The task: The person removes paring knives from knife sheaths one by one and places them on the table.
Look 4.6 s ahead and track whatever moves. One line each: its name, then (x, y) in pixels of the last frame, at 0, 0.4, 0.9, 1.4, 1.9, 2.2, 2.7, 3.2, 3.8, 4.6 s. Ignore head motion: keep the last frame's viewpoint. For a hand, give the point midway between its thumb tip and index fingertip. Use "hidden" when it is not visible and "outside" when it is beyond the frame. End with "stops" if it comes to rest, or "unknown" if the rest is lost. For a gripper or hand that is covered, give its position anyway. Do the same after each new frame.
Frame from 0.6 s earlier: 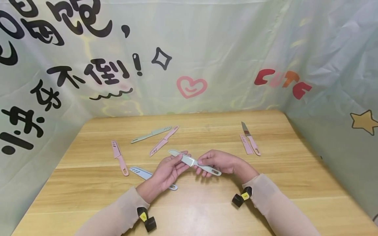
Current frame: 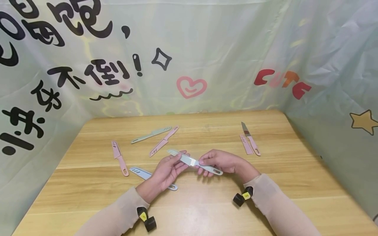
green-handled paring knife: (199, 164) (199, 165) (201, 165) (202, 166) (204, 165) (206, 165) (208, 164) (210, 163) (211, 162) (213, 155)
green knife sheath: (181, 157) (181, 157) (181, 156) (180, 156) (179, 156) (178, 155) (177, 154) (174, 151) (172, 150) (172, 149)
left hand: (185, 154) (185, 154) (184, 154) (184, 153) (182, 152) (181, 151) (179, 150) (176, 148) (174, 146) (174, 145)
right hand: (202, 167) (203, 168) (205, 169) (206, 169) (208, 168) (210, 168) (212, 166) (214, 166) (216, 164) (218, 158)

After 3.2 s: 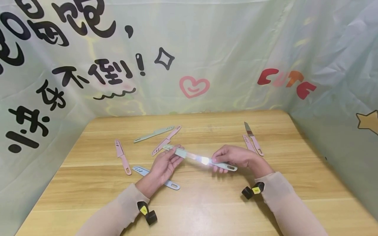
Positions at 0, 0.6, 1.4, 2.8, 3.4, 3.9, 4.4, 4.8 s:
green-handled paring knife: (212, 163) (214, 162) (216, 155) (218, 146) (219, 144) (222, 142) (224, 141) (224, 140)
green knife sheath: (176, 151) (174, 149) (174, 148) (179, 146) (182, 143) (186, 139) (190, 136) (193, 134)
left hand: (179, 148) (177, 146) (176, 144) (181, 141) (185, 139) (185, 134) (190, 133) (195, 134)
right hand: (216, 165) (218, 164) (220, 158) (223, 150) (224, 146) (225, 146) (227, 145) (228, 142)

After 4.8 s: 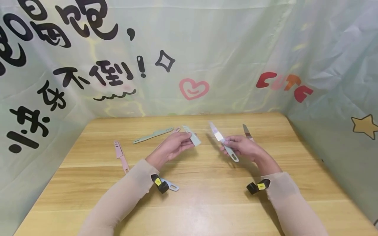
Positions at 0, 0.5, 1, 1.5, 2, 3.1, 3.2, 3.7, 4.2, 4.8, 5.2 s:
green-handled paring knife: (223, 142) (225, 140) (228, 139) (233, 137) (235, 137) (238, 139) (238, 140) (240, 142) stops
green knife sheath: (193, 136) (196, 134) (202, 134) (207, 134) (213, 135) (224, 139) (225, 140) (228, 142) (230, 144) stops
left hand: (195, 135) (198, 133) (205, 134) (211, 133) (216, 134) (228, 139) (229, 140) (233, 142) (234, 143) stops
right hand: (227, 144) (229, 142) (232, 140) (236, 139) (238, 139) (241, 141) (241, 141) (243, 144) stops

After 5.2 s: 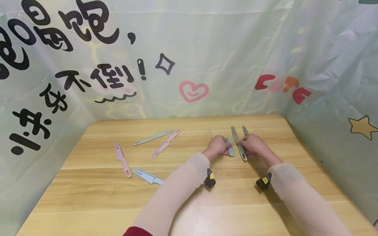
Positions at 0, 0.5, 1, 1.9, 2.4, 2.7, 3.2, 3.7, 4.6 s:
left hand: (234, 146) (233, 148) (233, 148) (233, 151) (230, 145) (228, 145) (228, 148) (220, 147) (201, 147)
right hand: (243, 145) (243, 146) (243, 146) (247, 142) (245, 141) (242, 138) (237, 140) (232, 141) (218, 148)

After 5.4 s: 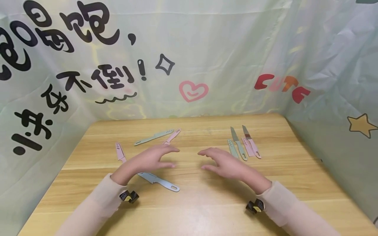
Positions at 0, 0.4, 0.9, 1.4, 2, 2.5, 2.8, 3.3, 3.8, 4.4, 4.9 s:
blue paring knife with blue sheath: (156, 180) (156, 180) (156, 180) (156, 180) (156, 180) (156, 179) (157, 179) (157, 180) (158, 179) (163, 175) (169, 172)
left hand: (181, 159) (172, 167) (166, 175) (161, 178) (158, 179) (157, 181) (158, 181) (159, 182) (160, 181) (164, 177) (170, 174)
right hand: (203, 161) (195, 168) (186, 176) (178, 180) (174, 185) (175, 188) (176, 188) (178, 185) (179, 182) (178, 176) (177, 177)

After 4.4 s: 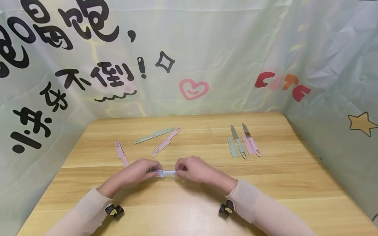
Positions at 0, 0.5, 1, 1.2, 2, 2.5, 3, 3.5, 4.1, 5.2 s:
blue paring knife with blue sheath: (163, 173) (169, 170) (172, 171) (173, 168) (176, 160) stops
left hand: (164, 175) (170, 172) (173, 170) (171, 167) (165, 153) (164, 150) (164, 150) (168, 152) stops
right hand: (178, 174) (177, 175) (179, 176) (181, 174) (184, 166) (185, 164) stops

